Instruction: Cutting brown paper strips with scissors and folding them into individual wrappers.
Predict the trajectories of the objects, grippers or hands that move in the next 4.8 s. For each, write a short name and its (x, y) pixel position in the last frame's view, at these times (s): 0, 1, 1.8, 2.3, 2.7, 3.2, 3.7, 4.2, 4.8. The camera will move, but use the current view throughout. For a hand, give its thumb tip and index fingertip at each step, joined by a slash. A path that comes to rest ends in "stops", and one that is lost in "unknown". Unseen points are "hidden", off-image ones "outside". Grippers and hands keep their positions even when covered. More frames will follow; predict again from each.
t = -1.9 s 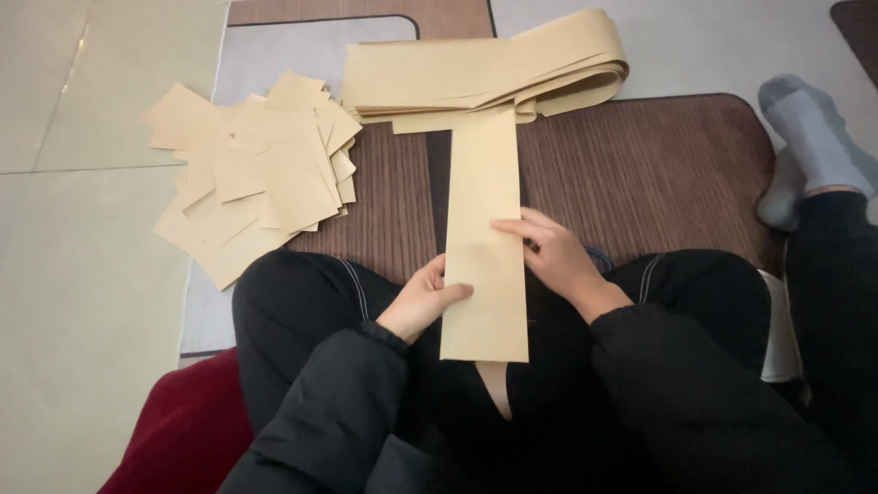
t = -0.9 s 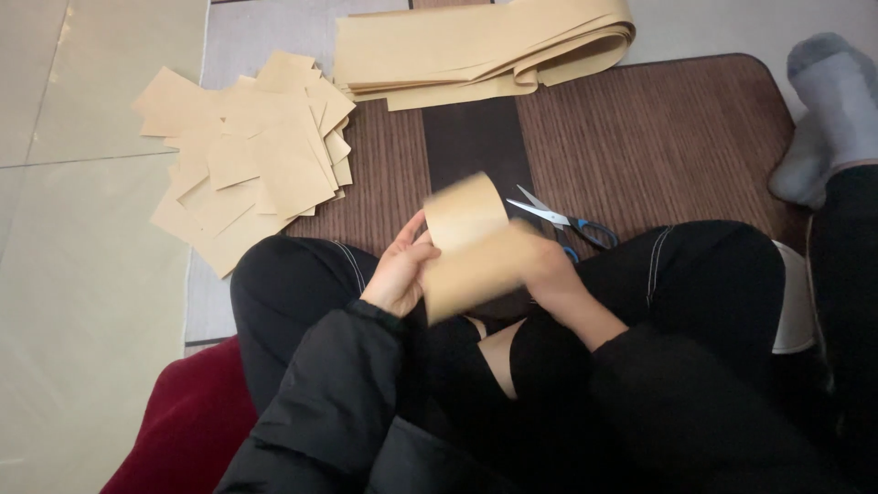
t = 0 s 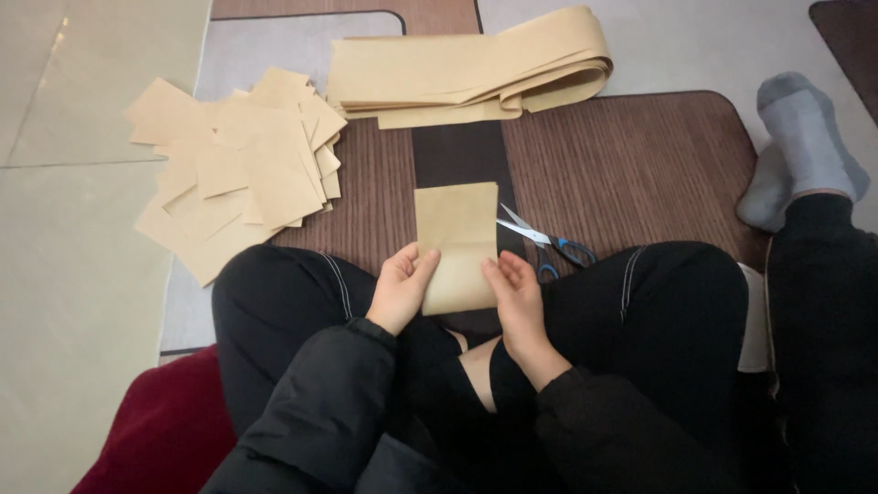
brown paper strip: (457, 247) (473, 264) (497, 295) (469, 258) (460, 236) (466, 254) (461, 269) (465, 282) (493, 212)
left hand: (439, 250)/(446, 244) (453, 264)/(462, 263) (448, 313)/(455, 316) (396, 248)/(403, 251) (387, 212)/(383, 211) (426, 217)/(420, 223) (466, 234)/(463, 236) (462, 238)/(456, 238) (426, 228)/(419, 214)
right hand: (483, 259)/(501, 256) (504, 254)/(516, 251) (555, 238)/(544, 246) (567, 224)/(554, 227) (551, 216)/(543, 218) (519, 209)/(529, 189) (467, 230)/(463, 235) (468, 233)/(464, 233) (540, 198)/(534, 194)

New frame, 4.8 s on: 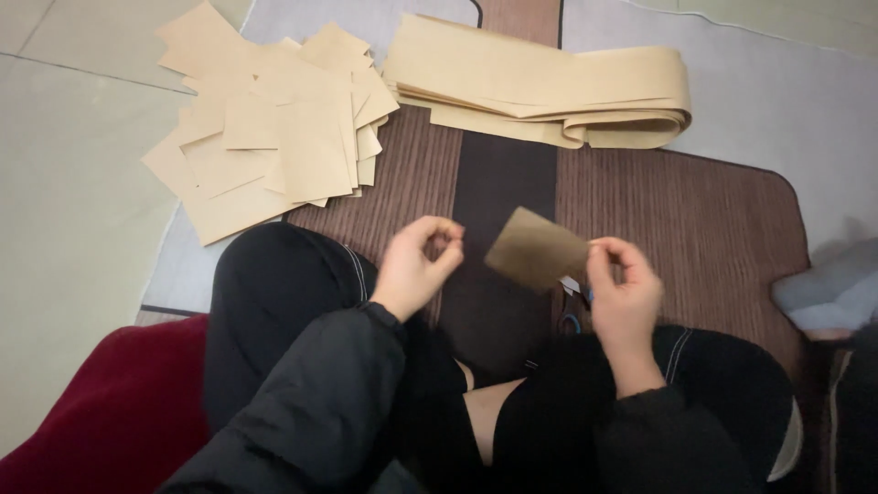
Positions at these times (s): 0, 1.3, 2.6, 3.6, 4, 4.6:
brown paper strip: (538, 251) (478, 260) (499, 234) (441, 209) (433, 205) (416, 211)
scissors with black and blue handles: (573, 291) (573, 291) (573, 291) (552, 282) (465, 312) (468, 348)
left hand: (462, 248)/(459, 232) (428, 223)/(424, 214) (425, 231)/(458, 224) (439, 233)/(428, 222) (424, 230)/(416, 217) (420, 234)/(422, 229)
right hand: (594, 250)/(589, 245) (524, 283)/(518, 289) (626, 250)/(601, 253) (541, 303)/(574, 284) (474, 316)/(474, 318) (481, 367)/(455, 344)

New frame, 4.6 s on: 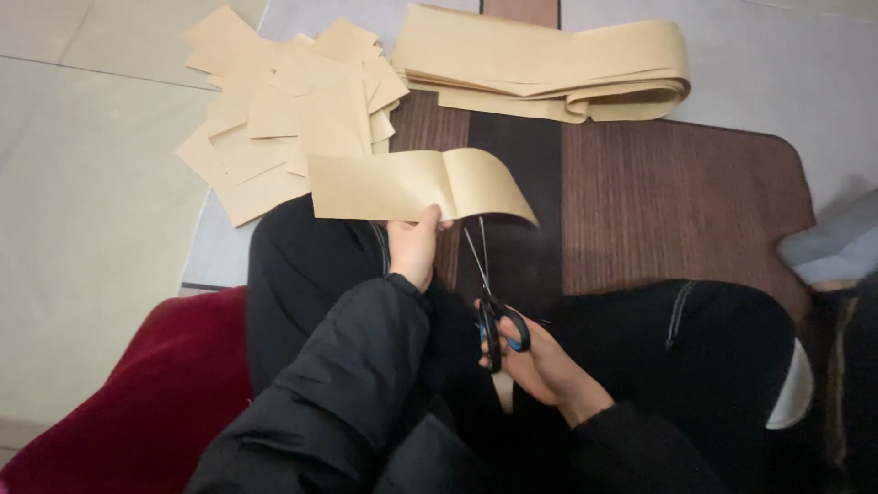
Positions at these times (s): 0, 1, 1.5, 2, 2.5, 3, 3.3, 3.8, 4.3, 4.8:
brown paper strip: (432, 185) (464, 205) (466, 204) (467, 205) (463, 204) (461, 205) (458, 206) (457, 206) (454, 204) (462, 211)
scissors with black and blue handles: (488, 298) (486, 274) (488, 275) (488, 273) (491, 274) (492, 274) (490, 275) (489, 275) (495, 271) (507, 268)
left hand: (437, 207)/(438, 203) (472, 234)/(464, 225) (472, 232)/(466, 227) (470, 235)/(460, 230) stops
right hand: (500, 320)/(475, 305) (501, 291)/(480, 285) (501, 291)/(479, 285) (500, 292)/(479, 286) (494, 291)/(490, 306) stops

